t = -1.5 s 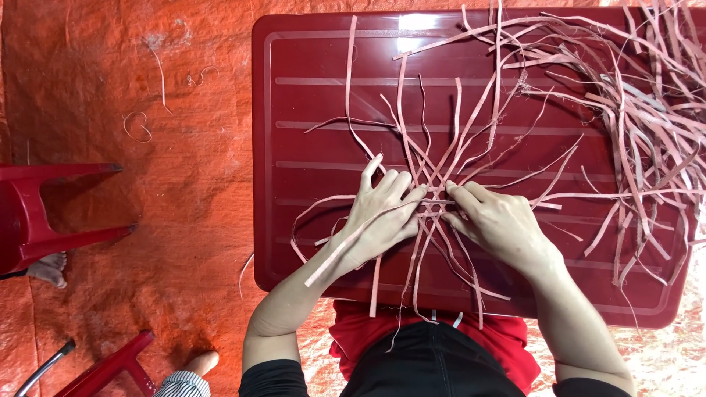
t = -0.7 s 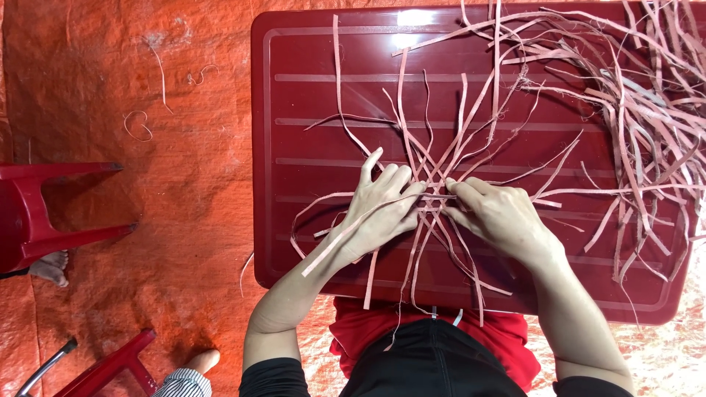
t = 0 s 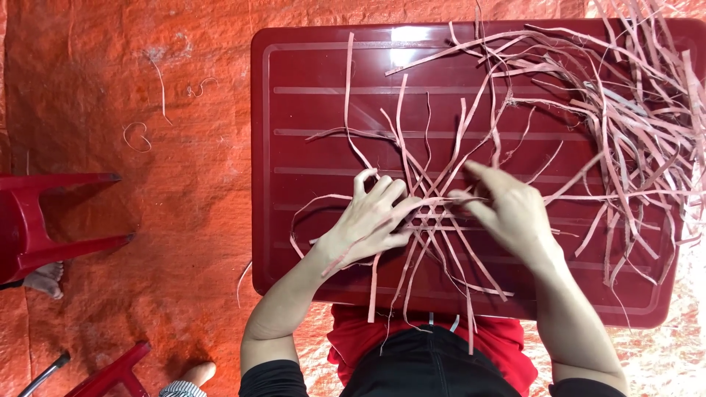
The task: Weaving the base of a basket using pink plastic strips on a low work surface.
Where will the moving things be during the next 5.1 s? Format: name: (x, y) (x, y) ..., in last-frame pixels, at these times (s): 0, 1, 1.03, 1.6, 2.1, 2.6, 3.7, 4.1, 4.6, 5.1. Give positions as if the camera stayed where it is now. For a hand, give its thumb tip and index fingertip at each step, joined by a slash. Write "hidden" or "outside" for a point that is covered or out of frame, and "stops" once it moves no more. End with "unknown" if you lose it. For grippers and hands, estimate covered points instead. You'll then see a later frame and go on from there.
long pink plastic strip: (452, 200) (442, 175) (442, 175) (441, 186) (439, 185) (436, 178) (445, 172) (511, 132) (490, 166) (500, 158)
left hand: (409, 231)/(417, 204) (419, 207)/(418, 189) (418, 206)/(416, 190) (406, 195)/(402, 157) (415, 206)/(412, 156) (393, 190)/(406, 169) (416, 203)/(420, 195) (416, 204)/(415, 164) (419, 213)/(423, 209) (419, 209)/(425, 215)
right hand: (457, 198)/(463, 165) (463, 191)/(441, 179) (460, 193)/(439, 180) (461, 202)/(436, 200) (451, 198)/(429, 188) (452, 195)/(432, 187) (458, 188)/(434, 180) (525, 170)/(501, 156) (489, 179)/(483, 194) (496, 173)/(475, 176)

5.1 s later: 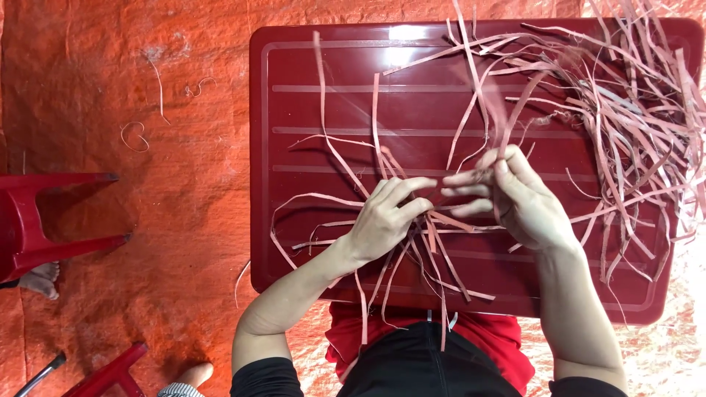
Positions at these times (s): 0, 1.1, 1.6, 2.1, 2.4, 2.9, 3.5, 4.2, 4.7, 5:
long pink plastic strip: (503, 149) (445, 182) (428, 182) (420, 187) (416, 190) (415, 191) (419, 196) (426, 182) stops
left hand: (421, 202)/(428, 207) (422, 188)/(429, 163) (379, 185)/(378, 176) (371, 190)/(370, 192) (361, 197)/(359, 200) (373, 197)/(376, 176) (411, 253)/(412, 191) (407, 232)/(420, 173) (408, 232)/(420, 180) (408, 233)/(419, 181)
right hand: (499, 164)/(478, 167) (458, 193)/(453, 185) (458, 203)/(452, 186) (431, 221)/(430, 185) (431, 222)/(429, 184) (430, 222)/(429, 187) (430, 222)/(429, 188) (436, 212)/(440, 178) stops

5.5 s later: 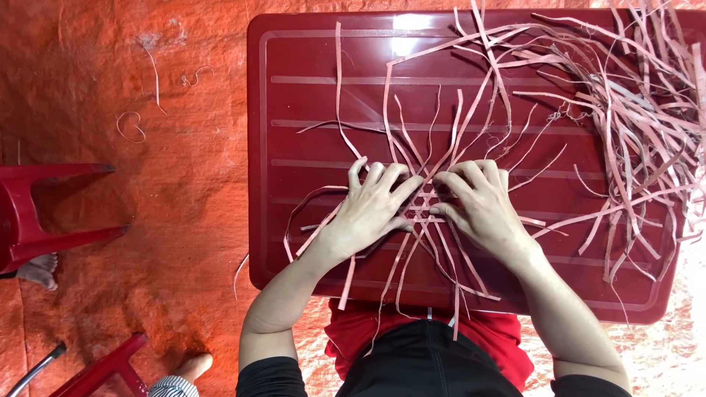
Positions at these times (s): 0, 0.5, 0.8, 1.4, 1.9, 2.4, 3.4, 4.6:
woven pink basket base: (424, 204) (422, 206) (422, 207) (422, 209) (422, 208) (421, 206) (420, 210) (438, 221)
left hand: (409, 230)/(421, 177) (409, 229)/(420, 177) (408, 228)/(418, 181) (402, 225)/(418, 184) (403, 222)/(418, 182) (404, 220)/(418, 183) (411, 189)/(413, 185) (431, 205)/(432, 204)
right hand: (434, 209)/(435, 179) (432, 210)/(433, 181) (431, 223)/(435, 181) (435, 229)/(436, 186) (436, 225)/(436, 186) (435, 221)/(436, 185) (437, 223)/(436, 190) (437, 195)/(431, 186)

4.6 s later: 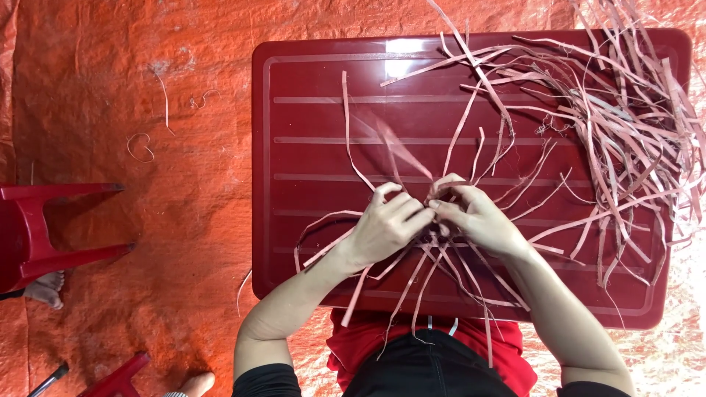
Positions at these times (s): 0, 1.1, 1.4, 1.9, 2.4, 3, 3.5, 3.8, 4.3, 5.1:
left hand: (428, 214)/(429, 212) (423, 203)/(415, 190) (419, 205)/(417, 203) (429, 211)/(441, 195) (425, 214)/(433, 205) (435, 231)/(442, 222) (426, 212)/(432, 207) (425, 210)/(433, 206) (431, 209)/(434, 194) (409, 239)/(416, 208)
right hand: (433, 204)/(427, 196) (432, 213)/(431, 164) (454, 194)/(448, 190) (456, 196)/(448, 186) (446, 199)/(434, 194) (435, 208)/(431, 201) (437, 202)/(432, 193) (438, 198)/(434, 194) (442, 209)/(432, 200) (450, 246)/(450, 204)

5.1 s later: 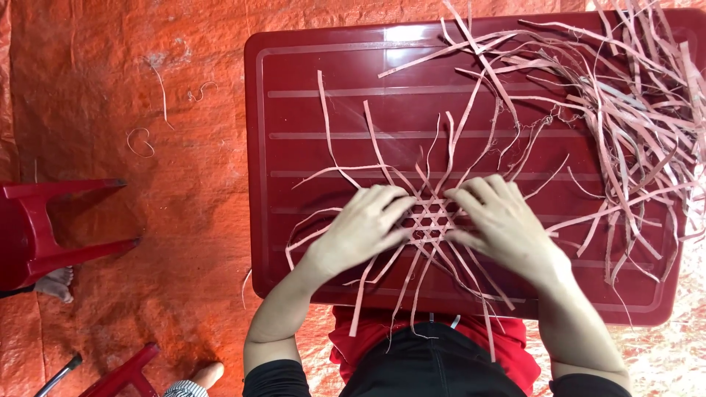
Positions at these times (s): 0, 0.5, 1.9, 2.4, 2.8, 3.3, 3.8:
right hand: (450, 241)/(451, 197) (446, 227)/(439, 200) (451, 235)/(443, 199) (451, 236)/(443, 201) (452, 236)/(443, 202) (451, 236)/(444, 201) (439, 233)/(443, 194)

